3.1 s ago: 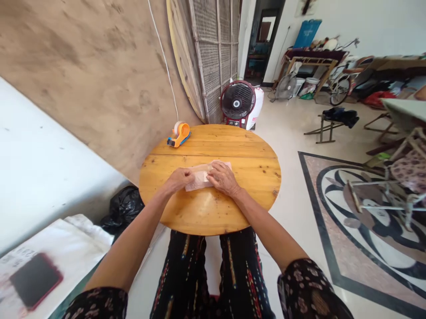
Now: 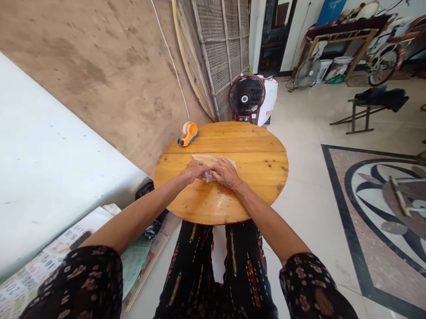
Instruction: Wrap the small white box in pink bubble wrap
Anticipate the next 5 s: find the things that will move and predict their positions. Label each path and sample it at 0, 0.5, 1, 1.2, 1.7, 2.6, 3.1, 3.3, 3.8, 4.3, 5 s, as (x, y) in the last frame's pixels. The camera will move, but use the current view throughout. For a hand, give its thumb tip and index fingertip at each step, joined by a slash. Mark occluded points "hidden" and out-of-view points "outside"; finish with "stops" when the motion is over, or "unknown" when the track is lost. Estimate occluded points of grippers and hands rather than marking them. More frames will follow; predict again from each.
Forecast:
pink bubble wrap sheet: (212, 166) (211, 163) (213, 165) (214, 165) (215, 164) (220, 169) (223, 169) (223, 168) (221, 167) (220, 166) (217, 167)
left hand: (210, 170)/(208, 171) (212, 170)/(211, 171) (211, 174)/(214, 173) (211, 175)/(215, 174) (209, 174)/(213, 174) (210, 177)/(218, 173) (213, 175)/(219, 174) (212, 174)/(217, 174) (213, 174)/(222, 166) (212, 173)/(222, 155) (209, 173)/(217, 173)
right hand: (211, 172)/(210, 171) (215, 172)/(211, 170) (219, 168)/(212, 167) (219, 168)/(213, 165) (224, 165)/(217, 160) (231, 171)/(235, 169) (231, 175)/(237, 169) (233, 176)/(236, 171) (227, 171)/(230, 173) (225, 171)/(228, 172) (223, 164)/(226, 167)

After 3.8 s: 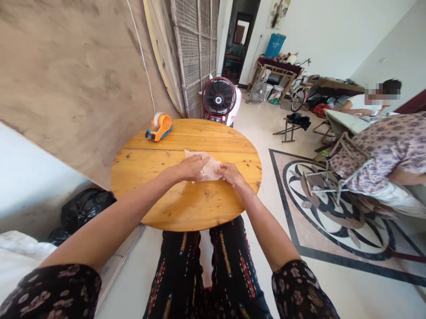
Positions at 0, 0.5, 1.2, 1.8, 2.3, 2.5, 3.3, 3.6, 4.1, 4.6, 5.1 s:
pink bubble wrap sheet: (208, 167) (207, 165) (204, 166) (199, 160) (198, 160) (198, 159) stops
left hand: (201, 174)/(208, 165) (199, 172)/(209, 154) (196, 173)/(203, 172) (195, 173)/(201, 168) (194, 173)/(200, 167) (197, 174)/(198, 165) (199, 171)/(200, 170) (198, 174)/(202, 172) stops
right hand: (214, 170)/(216, 172) (212, 170)/(214, 171) (210, 163)/(213, 166) (203, 164)/(203, 162) (205, 166)/(198, 161) (206, 167)/(198, 159) (207, 168)/(198, 156) (208, 163)/(205, 156) (196, 150)/(197, 145) (201, 145)/(202, 142) (211, 147)/(209, 146)

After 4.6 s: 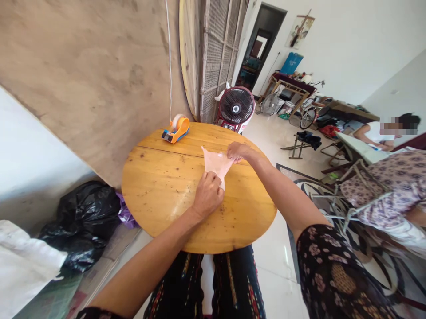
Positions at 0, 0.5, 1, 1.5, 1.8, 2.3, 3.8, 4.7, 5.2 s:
right hand: (221, 155)/(222, 152) (231, 159)/(229, 157) (229, 161)/(227, 162) (222, 163)/(229, 165) (221, 162)/(223, 162) (218, 161)/(219, 156) (218, 162)/(221, 152) (221, 163)/(221, 152) (221, 163)/(221, 152)

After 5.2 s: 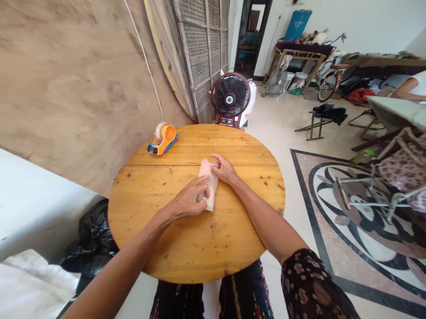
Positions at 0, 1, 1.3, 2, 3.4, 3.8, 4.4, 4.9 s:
right hand: (212, 168)/(211, 156) (214, 163)/(209, 159) (210, 160)/(208, 161) (211, 169)/(209, 155) (212, 165)/(210, 154) (212, 164)/(210, 153) (205, 165)/(204, 150) (200, 177)/(196, 160)

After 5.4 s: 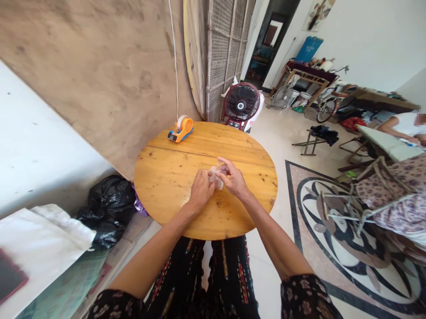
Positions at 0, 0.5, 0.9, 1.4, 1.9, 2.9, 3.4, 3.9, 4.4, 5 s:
left hand: (214, 182)/(212, 177) (214, 181)/(207, 166) (213, 182)/(210, 168) (208, 185)/(217, 174) (210, 184)/(218, 181) (211, 184)/(213, 185) (215, 173)/(218, 168) (213, 171)/(212, 163) stops
right hand: (218, 174)/(218, 158) (219, 170)/(220, 153) (218, 182)/(218, 166) (218, 188)/(214, 174) (225, 195)/(225, 177) (217, 196)/(217, 176) (216, 175)/(217, 166) (216, 175)/(220, 165) stops

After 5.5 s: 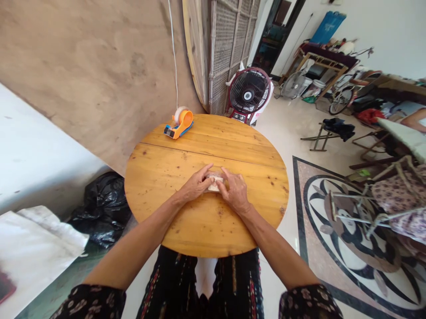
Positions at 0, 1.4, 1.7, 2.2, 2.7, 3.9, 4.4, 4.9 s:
left hand: (216, 179)/(213, 164) (217, 184)/(218, 166) (216, 184)/(218, 167) (217, 184)/(219, 167) (219, 184)/(220, 171) (213, 190)/(220, 173) (211, 189)/(214, 166) (214, 187)/(216, 168)
right hand: (218, 181)/(220, 168) (224, 177)/(222, 174) (226, 175)/(223, 175) (225, 174)/(223, 176) (221, 178)/(218, 181) (231, 182)/(229, 180) (218, 192)/(224, 166) (218, 189)/(221, 168)

